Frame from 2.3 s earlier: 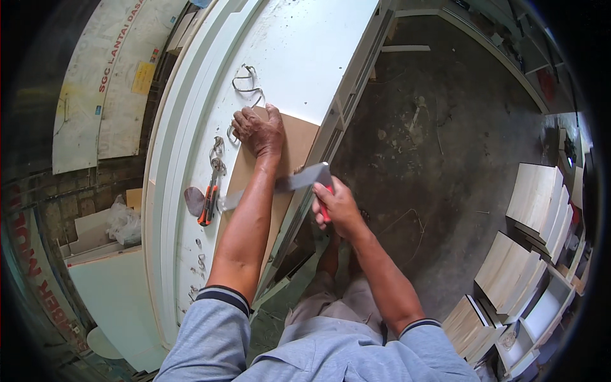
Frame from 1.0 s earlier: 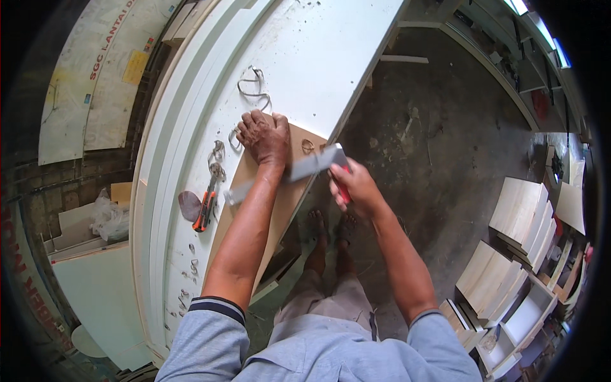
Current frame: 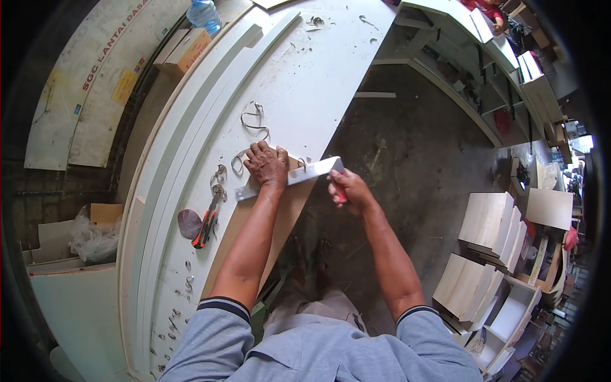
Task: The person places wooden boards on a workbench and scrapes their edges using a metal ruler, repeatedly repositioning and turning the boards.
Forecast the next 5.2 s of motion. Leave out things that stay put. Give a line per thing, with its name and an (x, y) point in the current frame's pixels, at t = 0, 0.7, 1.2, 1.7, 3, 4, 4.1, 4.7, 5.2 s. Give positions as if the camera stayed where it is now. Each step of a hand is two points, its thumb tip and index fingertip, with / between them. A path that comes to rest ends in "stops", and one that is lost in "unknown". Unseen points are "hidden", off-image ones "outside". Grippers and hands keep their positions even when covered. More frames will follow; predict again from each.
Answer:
metal try square with red handle: (307, 173) (437, 196) (331, 178) (298, 191) (288, 228) (278, 250) (271, 249) (262, 261) (262, 281)
long plywood board: (263, 234) (237, 276) (236, 277) (241, 277) (240, 283) (233, 296) (232, 295) (234, 297) (229, 301)
left hand: (277, 146)/(262, 144) (382, 179)/(374, 155) (225, 225)/(216, 234) (231, 220)/(227, 232) (233, 219)/(230, 231) (215, 255)/(213, 264) stops
right hand: (334, 168)/(331, 175) (476, 204)/(460, 217) (350, 215)/(337, 191) (324, 227)/(305, 210) (304, 267)/(287, 250) (294, 284)/(278, 270) (291, 284)/(275, 271) (280, 296)/(265, 283) (277, 313)/(261, 301)

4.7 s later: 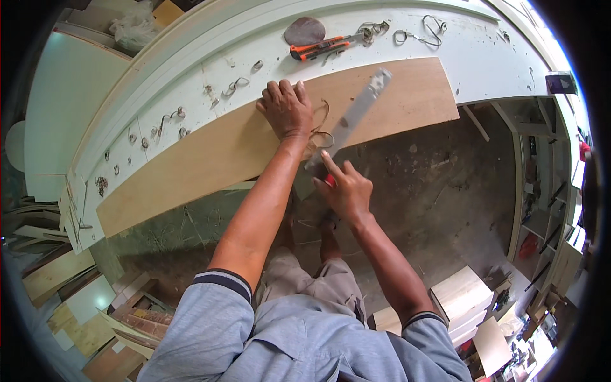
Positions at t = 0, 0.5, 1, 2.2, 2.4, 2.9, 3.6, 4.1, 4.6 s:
metal try square with red handle: (344, 129) (320, 149) (310, 134) (266, 142) (268, 152) (240, 172) (221, 173) (206, 172) (195, 181)
long plywood board: (272, 141) (259, 142) (252, 141) (239, 143) (232, 148) (216, 156) (203, 164) (187, 169) (173, 177)
left hand: (300, 82)/(286, 88) (300, 85)/(284, 90) (235, 108)/(218, 113) (238, 104)/(220, 113) (215, 119)/(199, 121) (190, 137)/(178, 142) (192, 133)/(180, 140) (183, 139)/(169, 140) (148, 160)/(141, 166)
right hand: (321, 181)/(326, 153) (298, 199)/(300, 169) (292, 188)/(295, 160) (243, 198)/(243, 174) (249, 202)/(250, 177) (233, 219)/(229, 196) (210, 218)/(205, 196) (198, 215)/(194, 194) (190, 221)/(185, 201)

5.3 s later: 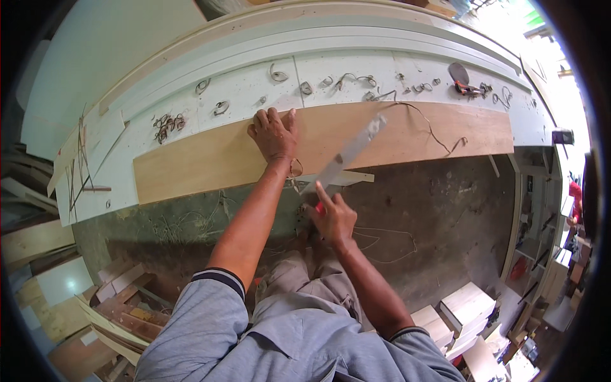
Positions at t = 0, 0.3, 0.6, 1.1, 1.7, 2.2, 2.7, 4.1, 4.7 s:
metal try square with red handle: (341, 160) (323, 165) (319, 147) (329, 147) (313, 141) (326, 147) (303, 159) (251, 159) (244, 163)
long plywood board: (334, 137) (337, 138) (337, 135) (313, 142) (313, 142) (313, 142) (299, 139) (269, 142) (219, 155)
left hand: (296, 108)/(277, 113) (292, 109)/(273, 114) (296, 108)/(277, 112) (307, 189)/(297, 167) (226, 263)/(221, 260) (214, 167)/(196, 153) (238, 119)/(225, 120) (241, 116)/(224, 118) (183, 136)/(172, 138)
right hand: (309, 205)/(316, 180) (294, 213)/(299, 185) (286, 195)/(294, 168) (300, 193)/(302, 168) (293, 189)/(302, 162) (295, 191)/(304, 165) (279, 207)/(284, 181) (226, 207)/(228, 183) (222, 202)/(225, 180)

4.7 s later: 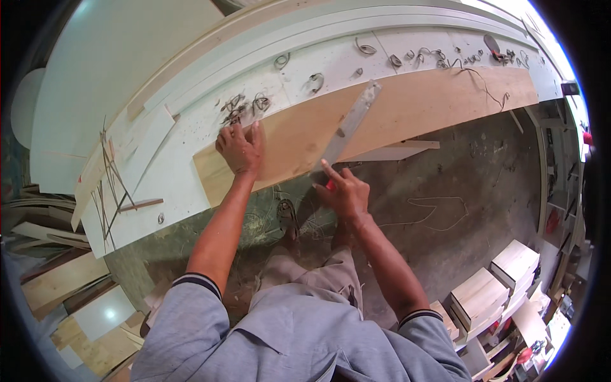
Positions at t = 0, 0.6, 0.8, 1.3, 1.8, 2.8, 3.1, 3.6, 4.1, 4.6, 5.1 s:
metal try square with red handle: (342, 138) (311, 150) (306, 167) (284, 154) (272, 164) (246, 188) (244, 185) (362, 258) (379, 260) (407, 269) (433, 258)
long plywood board: (377, 115) (323, 126) (318, 127) (312, 129) (288, 136) (262, 148) (260, 151) (301, 149) (378, 76) stops
left hand: (255, 122)/(239, 127) (257, 119)/(241, 125) (259, 121)/(241, 128) (255, 122)/(238, 127) (223, 139)/(208, 147) (223, 138)/(207, 145) (223, 138)/(207, 145) (229, 186)/(213, 181) (218, 185)/(215, 188) (190, 190)/(189, 194) (398, 106)/(387, 87)
right hand: (320, 186)/(324, 160) (291, 198)/(293, 174) (284, 211)/(285, 188) (264, 207)/(263, 182) (254, 211)/(252, 188) (228, 226)/(226, 204) (224, 227)/(223, 205) (315, 260)/(338, 252) (340, 268)/(361, 260) (377, 269)/(394, 262) (418, 255)/(424, 253)

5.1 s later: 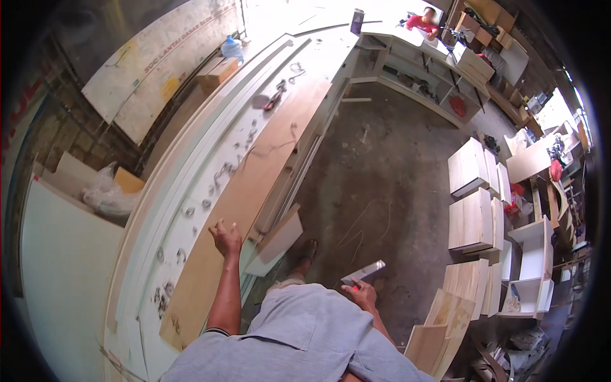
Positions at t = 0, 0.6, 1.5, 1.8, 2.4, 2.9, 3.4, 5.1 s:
metal try square with red handle: (361, 274) (388, 193) (404, 118) (376, 90) (324, 53) stops
long plywood board: (254, 181) (254, 181) (254, 181) (254, 181) (255, 201) (273, 188) (320, 225) (352, 348)
left hand: (233, 224)/(219, 219) (278, 154)/(268, 150) (376, 62)/(373, 57) (320, 111)/(324, 119) (302, 129)/(303, 131) (335, 110)/(333, 120) (397, 144)/(397, 150) (456, 217)/(455, 213)
right hand: (343, 286)/(353, 277) (383, 275)/(385, 278) (396, 119)/(399, 121) (370, 98)/(372, 99) (328, 68)/(321, 60) (312, 65)/(306, 60) (349, 119)/(341, 124) (365, 360)/(361, 366)

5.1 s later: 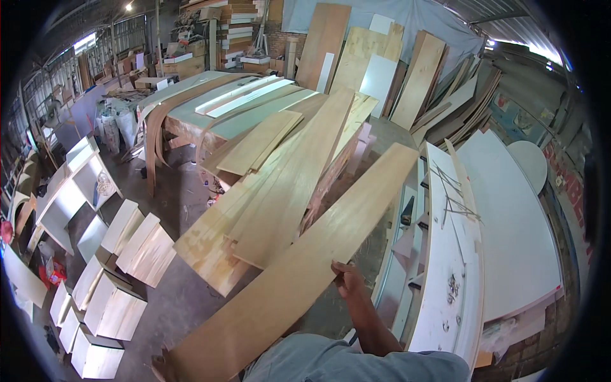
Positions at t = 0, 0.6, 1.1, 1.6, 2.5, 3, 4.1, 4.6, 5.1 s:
long plywood board: (305, 263) (287, 188) (288, 170) (294, 173) hidden hidden hidden hidden hidden
left hand: (166, 353)/(165, 357) (196, 306)/(203, 311) (223, 231)/(220, 236) (233, 279)/(228, 287) outside outside unknown
right hand: (335, 260)/(333, 253) (319, 161)/(312, 163) (323, 155)/(320, 160) (341, 246)/(335, 241) (253, 329)/(251, 328) (216, 364)/(218, 359) unknown

